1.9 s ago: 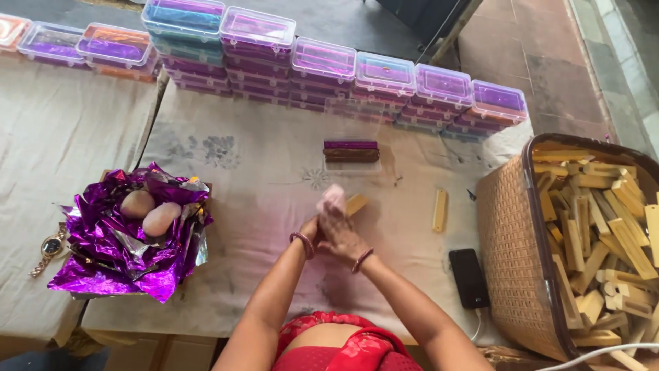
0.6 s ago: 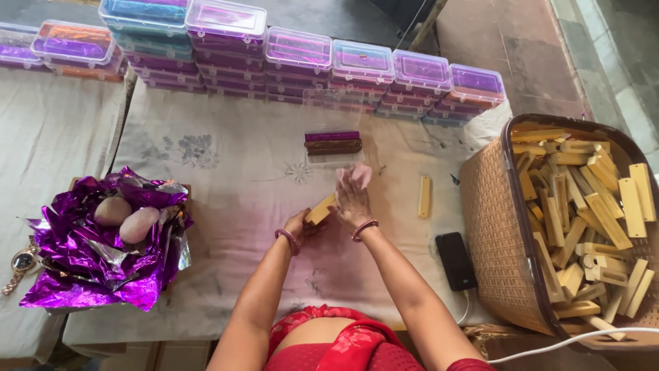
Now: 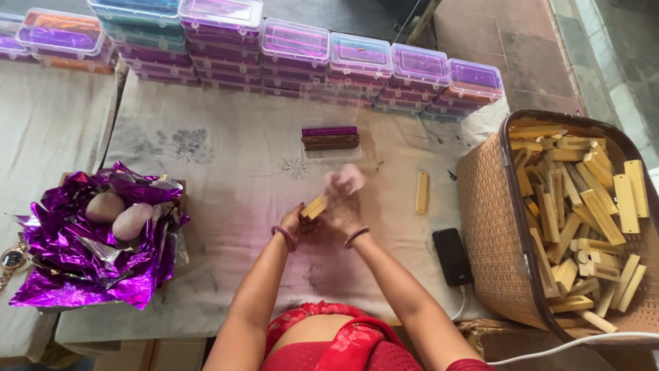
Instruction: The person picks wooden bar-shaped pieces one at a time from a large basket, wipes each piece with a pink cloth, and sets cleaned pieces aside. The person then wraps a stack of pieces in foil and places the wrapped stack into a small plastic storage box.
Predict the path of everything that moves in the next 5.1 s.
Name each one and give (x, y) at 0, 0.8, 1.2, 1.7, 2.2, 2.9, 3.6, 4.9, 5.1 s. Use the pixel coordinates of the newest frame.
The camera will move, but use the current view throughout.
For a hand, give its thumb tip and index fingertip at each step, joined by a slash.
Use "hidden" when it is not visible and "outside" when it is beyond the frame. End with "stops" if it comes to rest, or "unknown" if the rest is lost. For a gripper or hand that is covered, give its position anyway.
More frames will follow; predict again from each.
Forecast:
pink cloth: (345, 182) (335, 179) (312, 188) (320, 186) (317, 185) (346, 169) (347, 163) (316, 190) (356, 176)
pair of wooden bars: (318, 206) (316, 206) (327, 193) (332, 185) (332, 184) (319, 202) (323, 195) (333, 193) (319, 199)
left hand: (303, 203)/(314, 210) (302, 200)/(316, 209) (301, 200)/(311, 213) (303, 201)/(313, 213) (304, 201)/(314, 211) (305, 202)/(316, 212) (313, 208)/(304, 199) (296, 218)/(295, 200) (304, 216)/(298, 201)
right hand: (320, 213)/(333, 182) (321, 195)/(321, 178) (306, 234)/(305, 203) (306, 235)/(303, 201) (306, 235)/(302, 200) (315, 206)/(323, 171) (349, 167)/(352, 162) (292, 233)/(297, 199) (324, 214)/(333, 189)

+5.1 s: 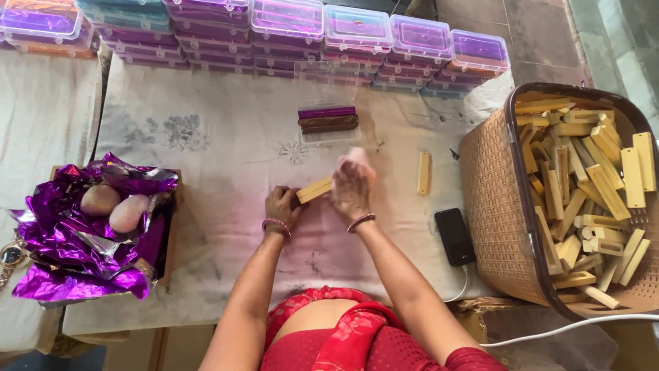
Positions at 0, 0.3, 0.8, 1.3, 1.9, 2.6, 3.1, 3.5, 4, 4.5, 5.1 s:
pink cloth: (357, 163) (316, 177) (323, 170) (355, 164) (358, 167) (350, 165) (332, 175) (346, 168) (345, 165) (326, 178) (363, 174)
pair of wooden bars: (320, 188) (339, 178) (314, 193) (327, 187) (327, 188) (322, 188) (306, 194) (322, 192) (320, 190) (330, 190) (341, 189)
left hand: (306, 205)/(299, 190) (299, 207)/(296, 190) (305, 205)/(299, 190) (306, 207)/(300, 191) (306, 207)/(302, 190) (305, 205)/(298, 190) (299, 206)/(296, 189) (305, 205)/(299, 189) (305, 206)/(299, 190) (298, 205)/(298, 189) (324, 205)/(324, 181)
right hand: (325, 202)/(334, 177) (294, 218)/(299, 187) (318, 186)/(315, 177) (350, 178)/(346, 169) (360, 180)/(343, 167) (341, 190)/(336, 169) (304, 206)/(304, 182) (339, 187)/(335, 170) (337, 192)/(328, 170) (304, 212)/(299, 187) (362, 183)/(363, 169)

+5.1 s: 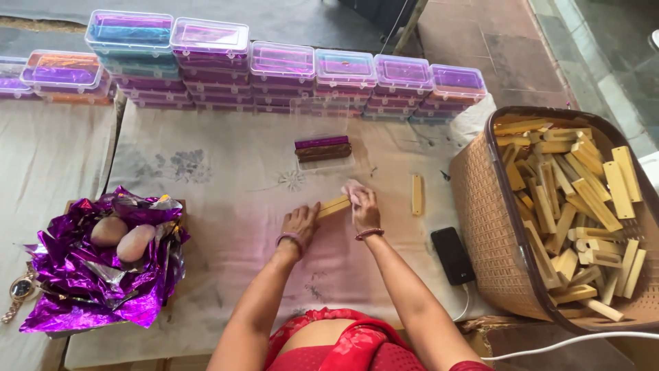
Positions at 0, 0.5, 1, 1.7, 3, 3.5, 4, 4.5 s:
pink cloth: (353, 192) (323, 210) (331, 205) (340, 215) (322, 225) (315, 217) (313, 222) (320, 204)
pair of wooden bars: (333, 207) hidden hidden (328, 212) (325, 202) (324, 199) (322, 201) (326, 193)
left hand: (318, 224)/(316, 200) (312, 215)/(319, 220) (311, 215)/(319, 221) (313, 206)/(317, 214) (313, 210)/(318, 219) (307, 211)/(317, 217) (305, 216)/(315, 220) (307, 218)/(315, 220)
right hand: (353, 200)/(353, 187) (324, 216)/(320, 199) (309, 230)/(303, 216) (353, 210)/(359, 207) (323, 216)/(332, 211) (305, 232)/(302, 216) (297, 239)/(300, 211) (304, 221)/(311, 196)

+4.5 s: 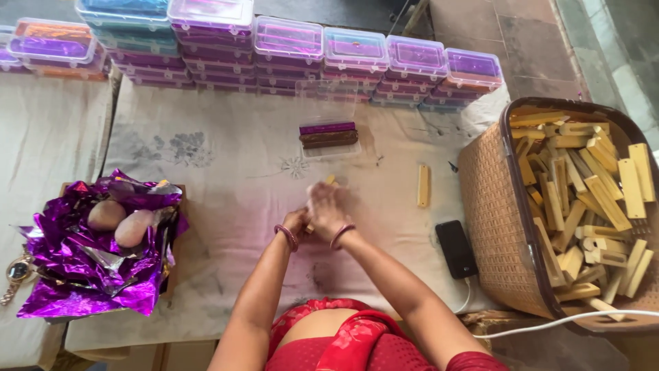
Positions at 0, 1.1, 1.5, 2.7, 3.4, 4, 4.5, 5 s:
pink cloth: (322, 195) (354, 175) (350, 190) (370, 186) (326, 207) (321, 218) (373, 155) (365, 166)
pair of wooden bars: (328, 183) (339, 199) (343, 200) (344, 188) (336, 168) (299, 176) (351, 195) (344, 194)
left hand: (308, 208)/(316, 210) (330, 203)/(340, 192) (343, 213)/(341, 193) (319, 196)/(318, 173) (319, 187)/(329, 177) (301, 172)/(292, 157) (342, 205)/(342, 194) (330, 196)/(338, 191)
right hand: (306, 211)/(313, 186) (362, 171)/(360, 160) (349, 173)/(353, 167) (376, 168)/(371, 166) (328, 178)/(349, 153) (315, 215)/(315, 192) (375, 169)/(383, 149) (358, 171)/(364, 150)

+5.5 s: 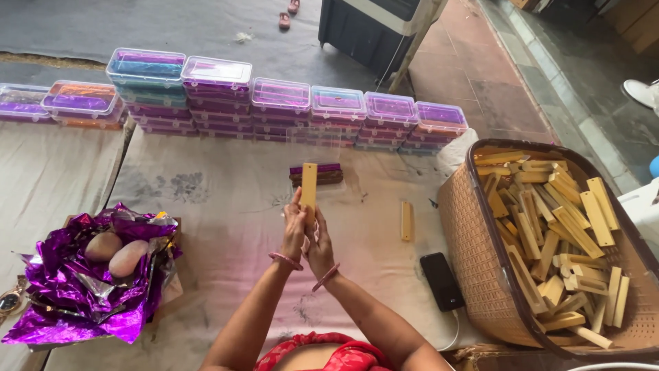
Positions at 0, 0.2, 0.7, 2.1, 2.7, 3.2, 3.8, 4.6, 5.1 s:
pink cloth: (309, 242) (327, 229) (349, 190) (309, 241) (306, 195) (336, 203) (298, 200) (339, 210) (314, 227)
pair of wooden bars: (309, 192) (293, 202) (332, 204) (292, 207) (316, 208) (307, 210) (323, 194) (311, 228) (295, 235)
left hand: (303, 210)/(297, 190) (289, 197)/(268, 179) (323, 222)/(331, 218) (286, 212)/(285, 199) (316, 221)/(313, 203) (286, 200)/(277, 186) (300, 207)/(313, 202) (294, 246)/(286, 222) (279, 247)/(277, 230)
right hand: (310, 223)/(317, 205) (315, 222)/(313, 205) (335, 206)/(346, 184) (302, 240)/(308, 227) (322, 204)/(326, 188) (341, 211)/(342, 207) (299, 233)/(299, 208) (344, 193)/(345, 199) (302, 235)/(301, 222)

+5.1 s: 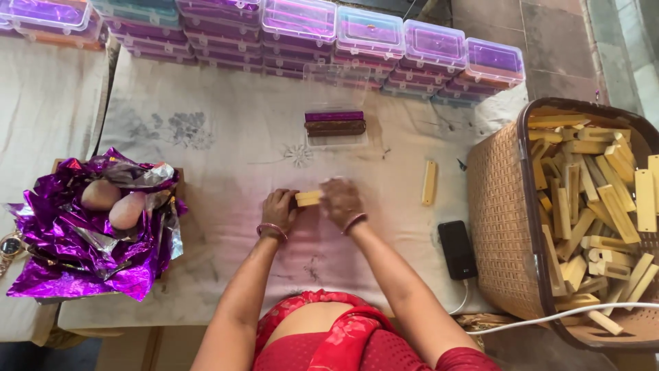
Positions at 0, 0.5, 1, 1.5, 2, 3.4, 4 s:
pink cloth: (335, 190) (288, 189) (355, 184) (370, 187) stops
pair of wooden bars: (314, 197) (332, 197) (326, 206) stops
purple and silver foil sheet: hidden hidden hidden hidden hidden (193, 163) (263, 213)
left hand: (297, 208)/(296, 191) (292, 208)/(291, 196) (301, 210)/(298, 197) (290, 265)/(283, 244) (156, 241)/(152, 231) (155, 210)/(137, 197) (247, 209)/(237, 193)
right hand: (322, 199)/(322, 185) (290, 209)/(283, 188) (365, 201)/(363, 180) (355, 167)/(354, 157) (204, 231)/(197, 222) (223, 161)/(225, 159) (298, 213)/(292, 208)

